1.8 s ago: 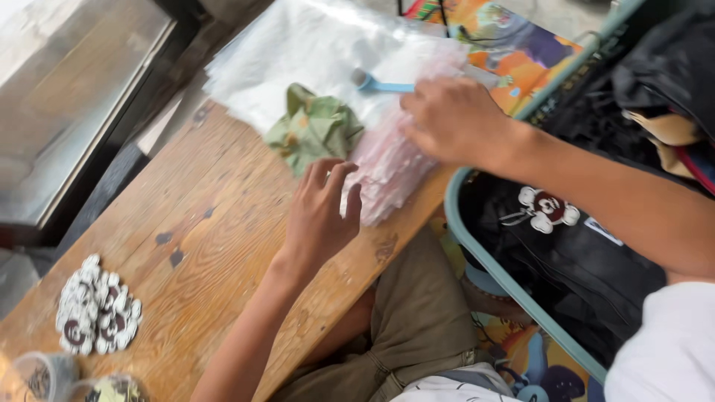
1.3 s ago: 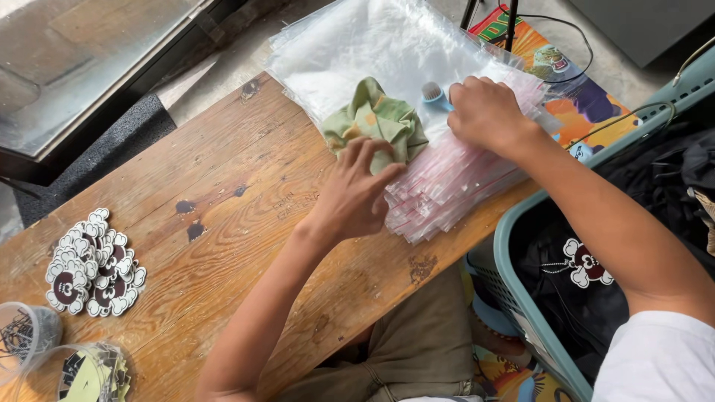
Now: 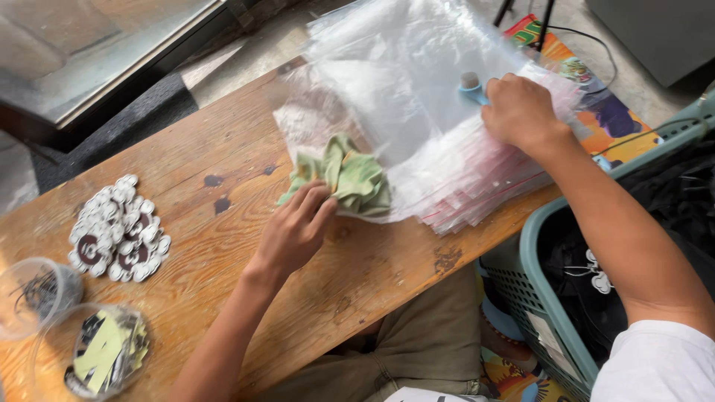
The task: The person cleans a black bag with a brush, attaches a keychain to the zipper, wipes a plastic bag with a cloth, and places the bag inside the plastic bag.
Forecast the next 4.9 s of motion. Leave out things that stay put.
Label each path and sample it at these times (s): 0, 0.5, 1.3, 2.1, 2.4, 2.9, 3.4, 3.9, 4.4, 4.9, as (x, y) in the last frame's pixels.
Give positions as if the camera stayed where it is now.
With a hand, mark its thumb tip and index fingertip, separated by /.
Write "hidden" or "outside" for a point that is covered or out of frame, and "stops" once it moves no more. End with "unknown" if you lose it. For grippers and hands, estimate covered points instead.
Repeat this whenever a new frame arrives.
green cloth: (341, 179) (250, 251) (216, 220) (269, 346) (248, 275) (206, 176) (228, 205) (244, 212) (271, 133) (277, 207)
clear plastic zip bag: (363, 151) (278, 198) (292, 216) (281, 218) (284, 218) (280, 220) (277, 232) (289, 228) stops
blue brush: (478, 96) (445, 108) stops
left hand: (324, 206)/(331, 205) (258, 290)/(252, 289) (243, 259)/(242, 233) (226, 274)/(230, 227) (265, 307)/(210, 227) (273, 298)/(216, 231) (273, 299)/(215, 231) (288, 317)/(234, 233) (278, 311)/(241, 235) (283, 319)/(239, 236)
right hand: (487, 106)/(495, 98) (282, 251)/(284, 207) (259, 216)/(234, 201) (299, 304)/(282, 322) (291, 281)/(245, 274) (229, 166)/(203, 159) (265, 212)/(238, 176) (252, 214)/(245, 197) (294, 130)/(279, 109) (299, 214)/(288, 198)

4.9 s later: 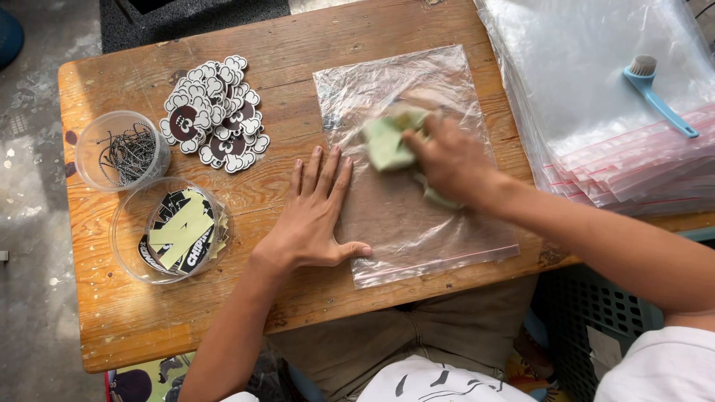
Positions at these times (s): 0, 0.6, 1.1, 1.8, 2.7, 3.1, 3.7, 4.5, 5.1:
green cloth: (399, 143) (382, 226) (410, 218) (403, 215) (371, 312) (350, 206) (320, 54) (398, 55) (359, 196)
left hand: (375, 259)/(349, 161) (364, 249)/(351, 161) (376, 258)/(351, 162) (356, 198)/(355, 163) (336, 177)/(350, 152) (331, 239)/(332, 144) (364, 246)/(349, 161) (365, 246)/(340, 156) (364, 253)/(350, 166)
right hand: (412, 158)/(404, 138) (397, 237)/(394, 222) (436, 234)/(431, 217) (429, 226)/(420, 211) (398, 301)/(368, 299) (358, 209)/(346, 193) (335, 54)/(326, 33) (408, 64)/(414, 40) (374, 210)/(372, 196)

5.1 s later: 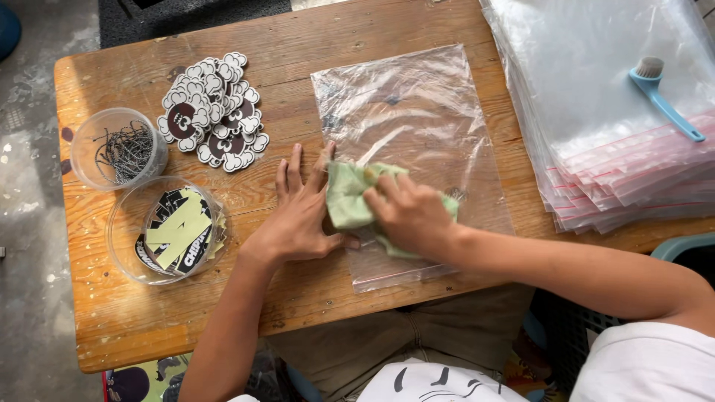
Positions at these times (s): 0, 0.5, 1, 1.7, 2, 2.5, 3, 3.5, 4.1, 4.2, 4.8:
green cloth: (360, 197) (421, 145) (480, 166) (349, 208) (372, 303) (340, 179) (322, 67) (369, 87) (395, 162) (405, 176) (484, 149)
left hand: (364, 255)/(351, 166) (367, 255)/(353, 165) (368, 250)/(355, 166) (332, 176)/(348, 159) (334, 182)/(349, 162) (345, 239)/(316, 140) (350, 234)/(341, 157) (365, 238)/(347, 162) (367, 244)/(346, 165) (367, 248)/(346, 167) (362, 209)/(371, 195)
right hand: (375, 210)/(372, 197) (446, 152)/(446, 148) (504, 182)/(504, 171) (360, 203)/(344, 190) (395, 292)/(364, 296) (334, 170)/(319, 161) (343, 50)/(337, 44) (388, 93)/(389, 79) (423, 171)/(416, 153) (429, 187)/(423, 166) (498, 152)/(492, 136)

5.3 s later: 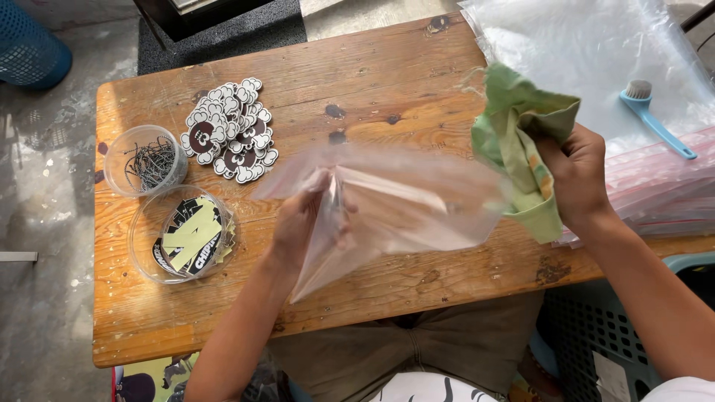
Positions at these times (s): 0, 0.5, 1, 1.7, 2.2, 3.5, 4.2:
green cloth: (523, 145) (525, 139) (504, 153) (360, 197) (342, 194) (308, 158) (330, 204)
clear plastic zip bag: (380, 207) (398, 195) (398, 197) (395, 188) (397, 186) (390, 185) (391, 190)
left hand: (327, 175)/(332, 181) (319, 155)/(345, 159) (353, 195)/(348, 171) (336, 189)/(339, 164) (315, 203)/(340, 164) (351, 256)/(301, 158) (357, 252)/(310, 161)
right hand: (528, 135)/(536, 158) (531, 134)/(530, 149) (507, 146)/(518, 170) (372, 216)/(363, 190) (361, 213)/(334, 186) (316, 165)/(301, 152) (331, 222)/(326, 207)

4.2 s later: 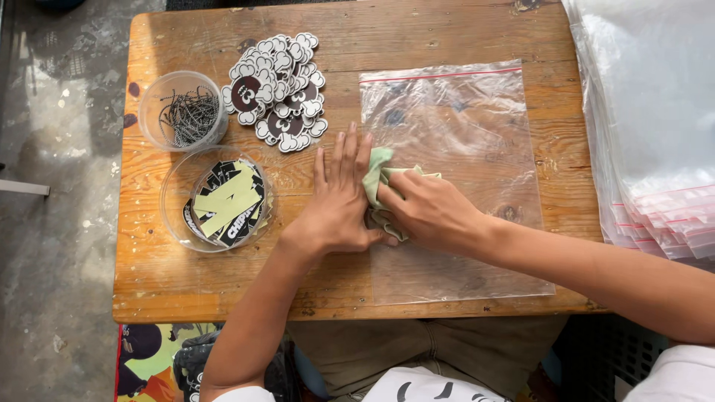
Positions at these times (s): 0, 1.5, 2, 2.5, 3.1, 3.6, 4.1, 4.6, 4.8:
green cloth: (384, 188) (532, 61) (428, 194) (434, 208) (491, 233) (441, 234) (368, 287) (359, 271) (381, 286)
left hand: (401, 242)/(368, 136) (406, 248)/(389, 151) (397, 254)/(391, 150) (404, 256)/(391, 151) (403, 257)/(391, 152) (406, 232)/(391, 153) (385, 175)/(389, 156) (379, 167)/(383, 135) (382, 179)/(387, 139)
right hand: (382, 208)/(379, 191) (541, 85)/(537, 55) (455, 223)/(435, 197) (456, 241)/(436, 214) (503, 268)/(490, 243) (456, 259)/(439, 231) (397, 296)/(371, 281) (383, 294)/(363, 282) (412, 294)/(389, 287)

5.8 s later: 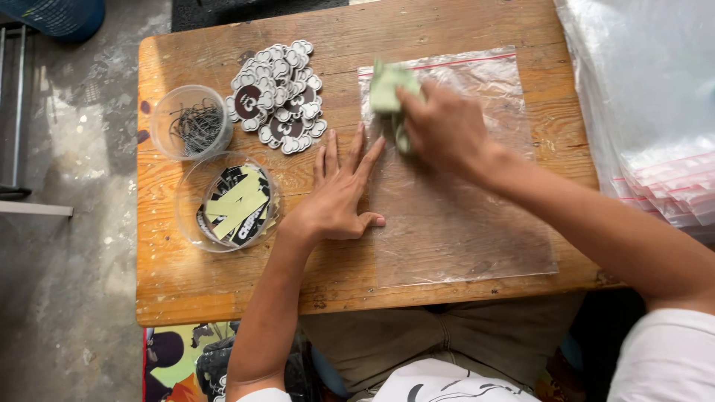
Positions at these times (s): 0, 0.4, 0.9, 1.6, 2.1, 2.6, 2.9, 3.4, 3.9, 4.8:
green cloth: (391, 96) (439, 87) (439, 169) (462, 232) (383, 225) (462, 232) (692, 93) (687, 117) stops
clear plastic zip bag: (454, 170) (452, 168) (451, 168) (449, 167) (450, 167) (449, 168) (458, 171) (495, 192) (437, 155) (464, 139)
left hand: (382, 224)/(383, 138) (383, 224)/(383, 145) (389, 230)/(383, 149) (389, 229)/(384, 148) (363, 226)/(382, 148) (390, 231)/(386, 148) (391, 221)/(416, 162) (409, 188)/(401, 173) (355, 136)/(370, 145) (442, 248)/(435, 234)
right hand: (400, 114)/(403, 92) (441, 116)/(439, 95) (464, 198)/(441, 164) (468, 262)/(458, 238) (390, 248)/(375, 228) (483, 249)/(461, 225) (689, 112)/outside (611, 163)/(590, 132) (535, 224)/(518, 222) (535, 177)/(560, 150)

